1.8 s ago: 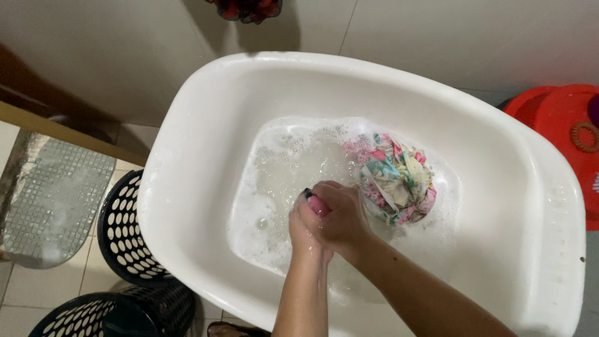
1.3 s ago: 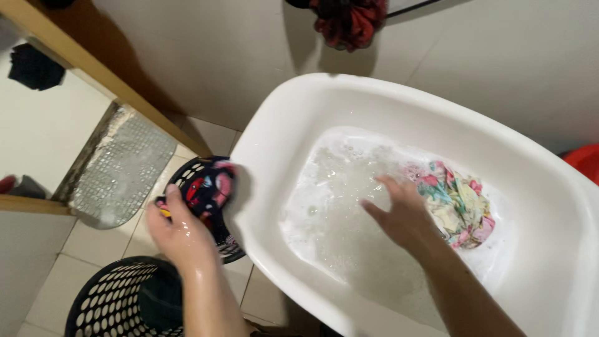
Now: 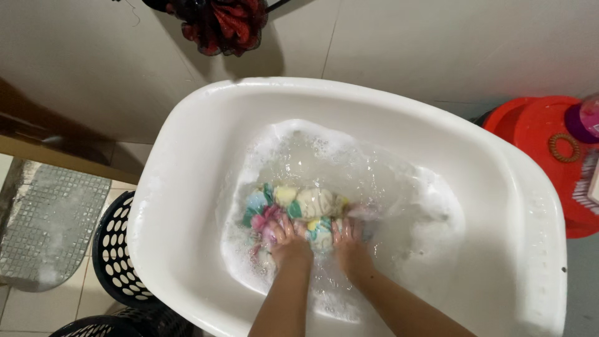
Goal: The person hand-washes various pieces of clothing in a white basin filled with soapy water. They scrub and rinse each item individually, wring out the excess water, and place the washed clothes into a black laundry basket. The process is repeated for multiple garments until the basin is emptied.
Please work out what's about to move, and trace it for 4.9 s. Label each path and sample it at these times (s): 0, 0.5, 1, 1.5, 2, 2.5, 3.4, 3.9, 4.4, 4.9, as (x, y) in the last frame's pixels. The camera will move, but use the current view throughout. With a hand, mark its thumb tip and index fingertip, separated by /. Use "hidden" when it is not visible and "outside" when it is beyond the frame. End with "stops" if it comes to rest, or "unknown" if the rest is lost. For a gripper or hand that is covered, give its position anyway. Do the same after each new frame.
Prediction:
pastel floral garment: (301, 213) (328, 220) (313, 198) (374, 204) (365, 195) (318, 199) (324, 185) (324, 195) (352, 220) (351, 215)
left hand: (295, 245)/(298, 217) (247, 217)/(247, 204) (322, 263)/(317, 246) (354, 240)/(333, 211) (376, 187)/(383, 168) (273, 179)/(307, 163) (283, 161)/(313, 149) (301, 172)/(342, 157) (400, 236)/(397, 239) (372, 215)/(367, 215)
right hand: (336, 248)/(335, 223) (411, 180)/(411, 183) (338, 266)/(334, 234) (485, 219)/(435, 204) (409, 163)/(369, 172) (385, 171)/(345, 171) (419, 157)/(377, 166) (380, 185)/(370, 175) (339, 314)/(332, 306) (320, 300)/(322, 295)

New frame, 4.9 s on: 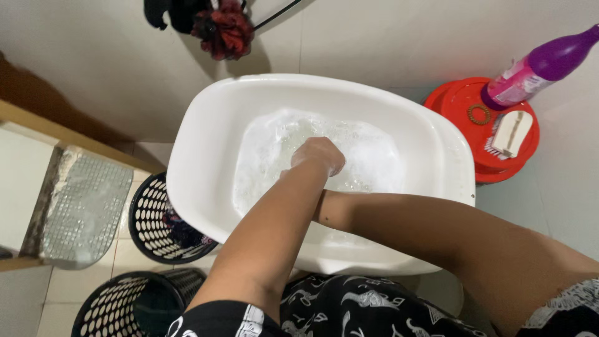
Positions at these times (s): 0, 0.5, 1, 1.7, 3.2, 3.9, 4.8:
pastel floral garment: (323, 173) (219, 117) (192, 186) (175, 208) (175, 208) (175, 208) hidden
black garment with yellow and white stripes: hidden hidden hidden hidden (153, 330) (172, 314) (268, 155)
dusty pink garment: hidden hidden hidden hidden hidden outside (320, 149)
plain black garment: hidden hidden hidden hidden hidden (142, 333) (391, 149)
dark green garment: (155, 307) (155, 307) (155, 307) (151, 325) (165, 328) hidden (187, 255)
left hand: (329, 164)/(327, 165) (166, 164)/(177, 150) outside outside (180, 322)/(172, 330) outside (283, 142)/(281, 147)
right hand: (295, 217)/(296, 214) (195, 82)/(196, 86) (196, 223)/(188, 203) (167, 318)/(173, 296) (158, 319)/(142, 325) (149, 321)/(143, 316) (395, 101)/(384, 110)

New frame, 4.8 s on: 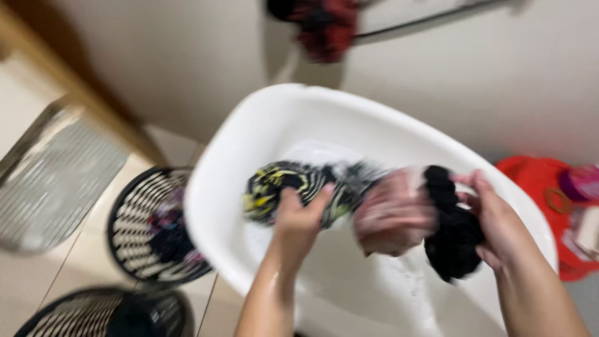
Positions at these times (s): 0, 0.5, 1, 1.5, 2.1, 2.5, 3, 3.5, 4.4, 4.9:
black garment with yellow and white stripes: (292, 192) (317, 165) (288, 195) (347, 226) (312, 197) (327, 197) (306, 198) (343, 237) (407, 209) (421, 211)
dusty pink garment: (393, 213) (372, 224) (377, 261) stops
plain black garment: (451, 229) (413, 205) (401, 210) stops
left hand: (329, 185)/(317, 188) (374, 232)/(357, 189) (331, 248)/(328, 232) (328, 197)/(329, 179) (293, 219)/(306, 198) (288, 200)/(278, 178) (304, 232)/(306, 216) (313, 254)/(294, 212) (402, 187)/(409, 190) (400, 155)/(424, 165)
right hand: (479, 175)/(452, 179) (381, 241)/(405, 211) (356, 238)/(377, 214) (374, 239)/(382, 212) (303, 226)/(322, 202) (376, 195)/(375, 196) (313, 232)/(328, 215) (365, 231)/(354, 228) (455, 178)/(442, 177) (444, 176)/(417, 184)

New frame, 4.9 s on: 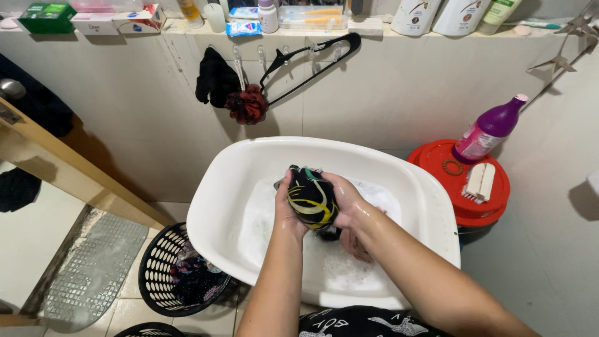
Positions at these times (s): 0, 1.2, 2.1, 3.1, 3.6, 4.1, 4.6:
black garment with yellow and white stripes: (312, 198) (323, 198) (310, 219) (176, 246) (190, 278) stops
plain black garment: (329, 233) (329, 233) (329, 233) (324, 226) (310, 181) (281, 222) (280, 220)
left hand: (287, 173)/(307, 174) (313, 168)/(332, 175) (308, 184)/(322, 191) (144, 237)/(140, 241) (279, 208)/(273, 192) (248, 242)/(247, 232) (279, 250)/(265, 219)
right hand: (321, 176)/(307, 185) (322, 173)/(327, 176) (297, 192)/(305, 188) (297, 247)/(303, 241) (317, 153)/(310, 146) (293, 264)/(297, 252) (292, 207)/(292, 211)

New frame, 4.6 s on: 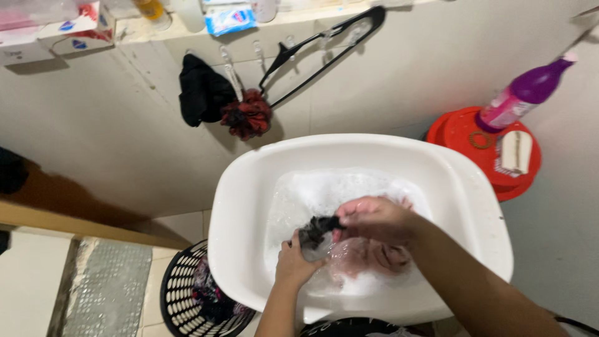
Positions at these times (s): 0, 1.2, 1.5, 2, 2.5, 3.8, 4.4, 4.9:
dusty pink garment: (374, 253) (374, 253) (374, 253) (374, 253) (362, 242) (351, 225) (368, 202) (346, 224)
plain black garment: (318, 231) (353, 218) (350, 232) (192, 265) (217, 303) stops
left hand: (318, 259)/(294, 228) (353, 198)/(364, 198) (352, 201)/(365, 210) (152, 283)/(158, 281) (194, 281)/(198, 278) (352, 259)/(314, 228) (362, 194)/(370, 191) (331, 210)/(349, 203)
right hand: (343, 226)/(343, 230) (358, 206)/(366, 206) (353, 228)/(362, 221) (304, 250)/(306, 228) (367, 235)/(358, 228) (368, 194)/(363, 206) (408, 181)/(376, 200) (359, 206)/(342, 209)

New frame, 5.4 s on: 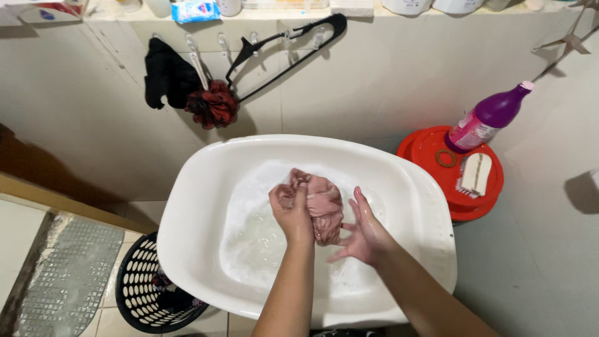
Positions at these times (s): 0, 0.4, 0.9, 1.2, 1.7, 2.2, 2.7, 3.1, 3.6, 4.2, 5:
dusty pink garment: (315, 204) (328, 210) (312, 207) (302, 195) (290, 257) (176, 225) (202, 240) (202, 240) (202, 240) hidden hidden
dark green garment: outside outside outside outside outside outside outside outside outside (270, 196) (319, 219)
left hand: (304, 187)/(293, 183) (312, 188)/(323, 186) (310, 183)/(320, 193) (272, 170)/(312, 174) (284, 220)/(303, 234) (133, 314)/(160, 300) outside outside outside (195, 201)/(191, 205) (299, 248)/(292, 231)
right hand: (359, 191)/(346, 198) (336, 186)/(330, 186) (305, 185)/(311, 188) (296, 187)/(301, 186) (261, 258)/(264, 253) (109, 276)/(103, 257) outside outside outside (332, 175)/(344, 159) (330, 260)/(330, 237)

